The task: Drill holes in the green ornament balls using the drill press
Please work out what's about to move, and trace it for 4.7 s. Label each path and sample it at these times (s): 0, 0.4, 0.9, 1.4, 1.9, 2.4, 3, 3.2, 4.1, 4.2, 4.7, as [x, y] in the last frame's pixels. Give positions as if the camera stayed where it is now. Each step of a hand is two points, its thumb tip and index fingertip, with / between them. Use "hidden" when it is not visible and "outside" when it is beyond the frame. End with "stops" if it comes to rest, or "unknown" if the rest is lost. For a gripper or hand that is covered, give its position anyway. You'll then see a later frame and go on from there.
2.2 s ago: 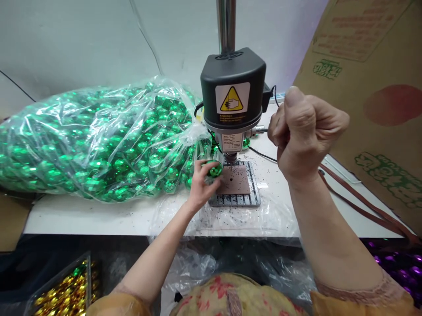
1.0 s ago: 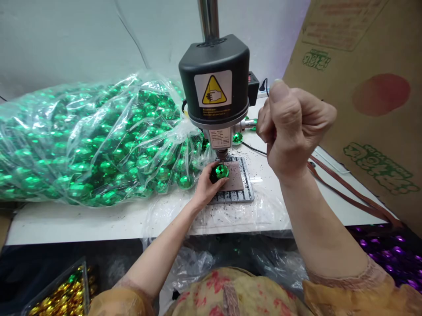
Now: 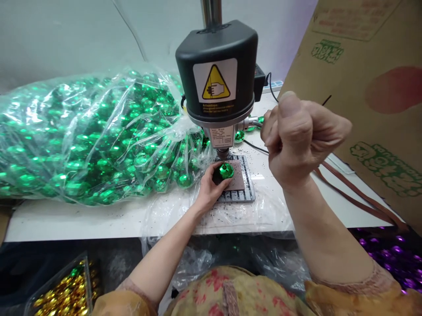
drill press feed lever: [265, 128] [258, 132] [259, 135] [262, 134] [266, 127] [264, 122] [263, 121] [265, 121] [272, 124] stops
green ornament ball: [226, 171] [226, 172] [227, 171] [226, 172] [237, 253] hidden hidden hidden hidden hidden hidden
green ornament ball: hidden hidden hidden hidden hidden hidden [200, 138] [193, 142] [215, 176] [211, 170] [217, 169]
left hand: [231, 178]/[223, 163] [232, 178]/[222, 164] [232, 178]/[223, 164] [232, 177]/[223, 164] [240, 268]/[246, 259] [203, 147]/[208, 143] [205, 144]/[206, 135] [196, 145]/[194, 135] [221, 180]/[208, 166] [217, 173]/[208, 161] [221, 171]/[213, 161]
right hand: [278, 100]/[275, 150] [278, 121]/[274, 160] [271, 143]/[276, 169] [278, 105]/[272, 150] [282, 55]/[272, 122] [288, 62]/[273, 124] [284, 66]/[273, 126] [286, 67]/[272, 126] [289, 65]/[275, 129] stops

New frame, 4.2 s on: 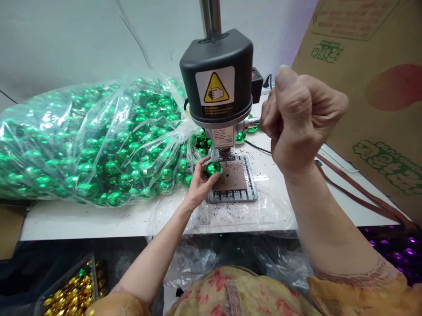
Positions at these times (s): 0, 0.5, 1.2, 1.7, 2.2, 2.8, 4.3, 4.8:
drill press feed lever: [269, 123] [270, 123] [269, 122] [262, 130] [259, 135] [261, 125] stops
green ornament ball: [214, 169] [219, 168] [228, 171] [228, 171] [228, 171] [228, 171] hidden hidden
green ornament ball: hidden hidden hidden hidden hidden hidden [198, 147] [215, 169]
left hand: [220, 173]/[211, 161] [223, 170]/[216, 162] [234, 177]/[225, 163] [234, 177]/[225, 163] [235, 177]/[225, 164] [234, 176]/[223, 165] [203, 150]/[199, 139] [218, 171]/[212, 160]
right hand: [278, 69]/[272, 128] [277, 69]/[274, 128] [277, 72]/[273, 130] [278, 110]/[270, 153] [268, 134]/[270, 162] [271, 88]/[269, 137] [275, 68]/[271, 128] [278, 72]/[273, 129]

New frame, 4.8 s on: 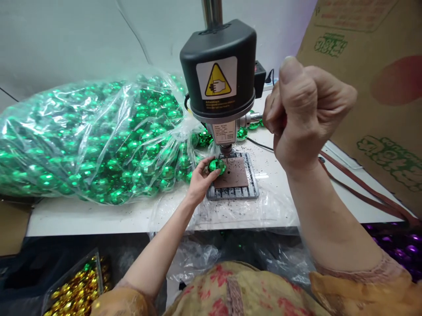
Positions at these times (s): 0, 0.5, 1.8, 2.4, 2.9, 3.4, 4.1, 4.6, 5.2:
drill press feed lever: [267, 118] [272, 115] [264, 127] [263, 130] [264, 127] [271, 119] [265, 116] [267, 115] [271, 119]
green ornament ball: [216, 166] [224, 167] [230, 167] [230, 167] [230, 168] [240, 241] hidden hidden hidden
green ornament ball: hidden hidden hidden hidden hidden hidden hidden [203, 144] [218, 163]
left hand: [219, 168]/[213, 157] [228, 173]/[221, 161] [235, 174]/[226, 159] [235, 174]/[226, 159] [236, 173]/[227, 159] [247, 254]/[249, 231] unknown
right hand: [284, 60]/[276, 122] [285, 54]/[279, 121] [277, 116]/[274, 153] [267, 136]/[273, 162] [270, 121]/[272, 156] [279, 60]/[278, 122] [278, 67]/[275, 122] [277, 71]/[273, 125] [281, 67]/[272, 126]

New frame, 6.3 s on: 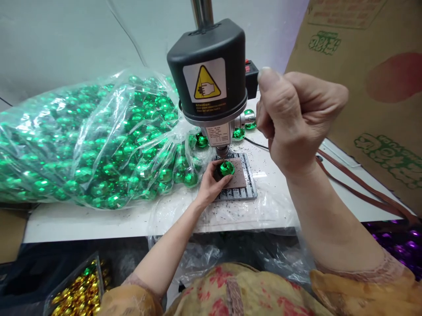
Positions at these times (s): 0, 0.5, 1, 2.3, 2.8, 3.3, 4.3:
drill press feed lever: [260, 119] [256, 128] [255, 131] [257, 123] [258, 117] [261, 117] [263, 117]
green ornament ball: [226, 169] [227, 169] [227, 170] [236, 246] hidden hidden hidden
green ornament ball: [202, 140] [202, 140] [202, 140] [202, 140] hidden hidden [225, 165]
left hand: [233, 175]/[224, 162] [234, 175]/[225, 162] [234, 175]/[225, 162] [244, 265]/[246, 249] unknown
right hand: [263, 70]/[263, 129] [265, 104]/[269, 149] [263, 127]/[269, 157] unknown

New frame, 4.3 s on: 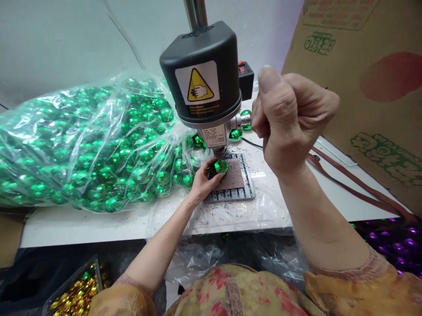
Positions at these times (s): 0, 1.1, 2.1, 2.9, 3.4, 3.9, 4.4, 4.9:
drill press feed lever: [256, 119] [253, 129] [251, 124] [251, 121] [252, 120] [255, 118] stops
green ornament ball: [198, 140] [198, 140] [198, 140] [198, 140] [201, 151] [204, 161] [207, 171] [221, 170]
left hand: [225, 173]/[218, 159] [230, 176]/[221, 164] [229, 175]/[219, 164] [204, 170]/[212, 164] unknown
right hand: [263, 66]/[259, 127] [260, 113]/[264, 153] [269, 75]/[259, 134] [262, 59]/[259, 121] [261, 60]/[257, 123] [261, 61]/[259, 126] stops

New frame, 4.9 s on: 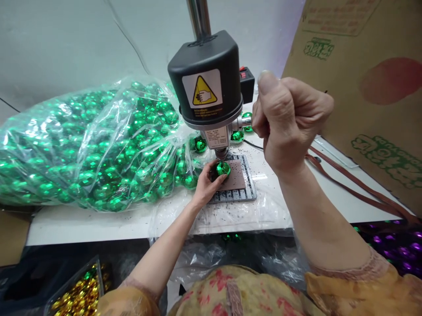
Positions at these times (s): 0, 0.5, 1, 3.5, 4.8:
drill press feed lever: [256, 121] [254, 127] [252, 131] [256, 121] [256, 122]
green ornament ball: [200, 144] [200, 144] [200, 144] hidden [225, 171]
right hand: [261, 69]/[261, 128] [258, 91]/[261, 141] [263, 117]/[263, 153] [259, 78]/[261, 131] [261, 80]/[261, 133]

